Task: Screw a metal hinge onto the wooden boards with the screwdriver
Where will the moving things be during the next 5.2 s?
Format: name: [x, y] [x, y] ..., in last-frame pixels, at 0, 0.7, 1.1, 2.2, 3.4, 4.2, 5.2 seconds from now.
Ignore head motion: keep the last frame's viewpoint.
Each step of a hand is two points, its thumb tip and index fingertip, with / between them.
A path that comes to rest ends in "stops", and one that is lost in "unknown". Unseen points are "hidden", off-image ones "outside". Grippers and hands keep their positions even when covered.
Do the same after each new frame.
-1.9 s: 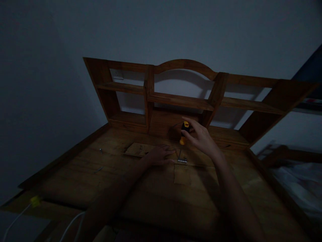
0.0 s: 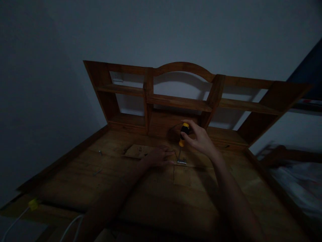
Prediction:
yellow and black screwdriver: [183, 139] [182, 140] [182, 140] [181, 139] [194, 132] [193, 138] [191, 142]
left hand: [173, 163]/[176, 153] [173, 164]/[175, 153] [173, 163]/[176, 153] [173, 163]/[176, 153] [173, 164]/[176, 152] [182, 173]/[189, 165] [183, 173]/[190, 164]
right hand: [183, 133]/[182, 122] [183, 134]/[181, 121] [181, 134]/[181, 122] [181, 133]/[182, 121] [194, 124]/[199, 117] [192, 130]/[195, 124] [189, 133]/[191, 130]

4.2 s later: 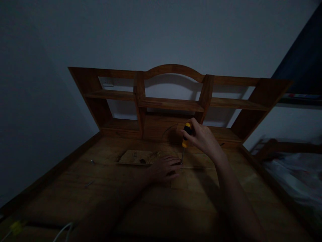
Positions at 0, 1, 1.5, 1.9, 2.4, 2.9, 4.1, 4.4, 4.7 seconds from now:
left hand: [178, 176]/[185, 167] [179, 176]/[185, 166] [174, 166]/[177, 161] [173, 169]/[176, 157] [167, 167]/[178, 163] [168, 166]/[176, 162] [168, 167]/[176, 162] stops
right hand: [184, 132]/[187, 126] [181, 135]/[183, 132] [183, 136]/[183, 131] [183, 136]/[184, 132] [182, 135]/[185, 131] [185, 135]/[185, 126] [184, 137]/[183, 131] [186, 138]/[184, 128] [187, 138]/[187, 131]

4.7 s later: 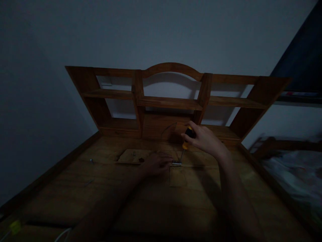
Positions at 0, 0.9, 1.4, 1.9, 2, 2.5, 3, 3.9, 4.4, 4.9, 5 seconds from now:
yellow and black screwdriver: [187, 143] [185, 142] [186, 143] [186, 143] [187, 143] [185, 142] [184, 142] [187, 138] [189, 136] [206, 113] [213, 115]
left hand: [169, 166]/[175, 161] [171, 165]/[176, 163] [171, 165]/[176, 163] [167, 168]/[171, 153] [167, 168]/[171, 153] [168, 166]/[169, 154] [168, 166]/[170, 154] [167, 166]/[169, 153] [167, 167]/[170, 154] [169, 168]/[173, 154] [169, 167]/[173, 154]
right hand: [186, 136]/[186, 129] [183, 133]/[185, 130] [185, 136]/[183, 129] [184, 135]/[184, 130] [184, 135]/[185, 130] [185, 136]/[185, 130] [183, 135]/[182, 127] [184, 130]/[188, 124] [187, 126]/[192, 123] [217, 113]/[222, 117] [225, 118]/[222, 121]

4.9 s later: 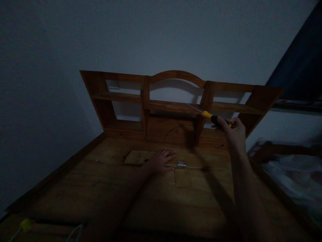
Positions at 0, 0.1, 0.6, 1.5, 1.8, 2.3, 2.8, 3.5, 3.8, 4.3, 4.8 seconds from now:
yellow and black screwdriver: [210, 117] [217, 119] [219, 187] [192, 174] [189, 174] [188, 175] [187, 175] [186, 176] [187, 176] [192, 174] [197, 169]
small square wooden board: [184, 178] [184, 178] [184, 178] [182, 178] [181, 178] [179, 181] [179, 181] [177, 180] [178, 180] [180, 179] [182, 177]
left hand: [173, 169]/[177, 155] [174, 168]/[177, 156] [176, 167]/[183, 160] [179, 166]/[181, 165] [179, 167]/[181, 166] [179, 168]/[181, 167] [179, 168]/[179, 167] [177, 168]/[176, 168] [177, 168]/[176, 168] [178, 168]/[179, 167] [177, 167]/[173, 170]
right hand: [221, 117]/[225, 121] [228, 121]/[225, 125] [213, 189]/[212, 181] [183, 185]/[191, 174] [182, 186]/[188, 168] [181, 190]/[186, 168] [181, 190]/[185, 167] [181, 190]/[183, 168] [181, 192]/[183, 168] [186, 183]/[187, 167] [188, 173]/[191, 170]

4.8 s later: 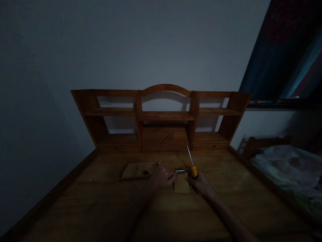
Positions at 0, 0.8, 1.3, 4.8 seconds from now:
left hand: [175, 173]/[173, 178] [174, 173]/[172, 178] [174, 173]/[170, 179] [166, 164]/[168, 165]

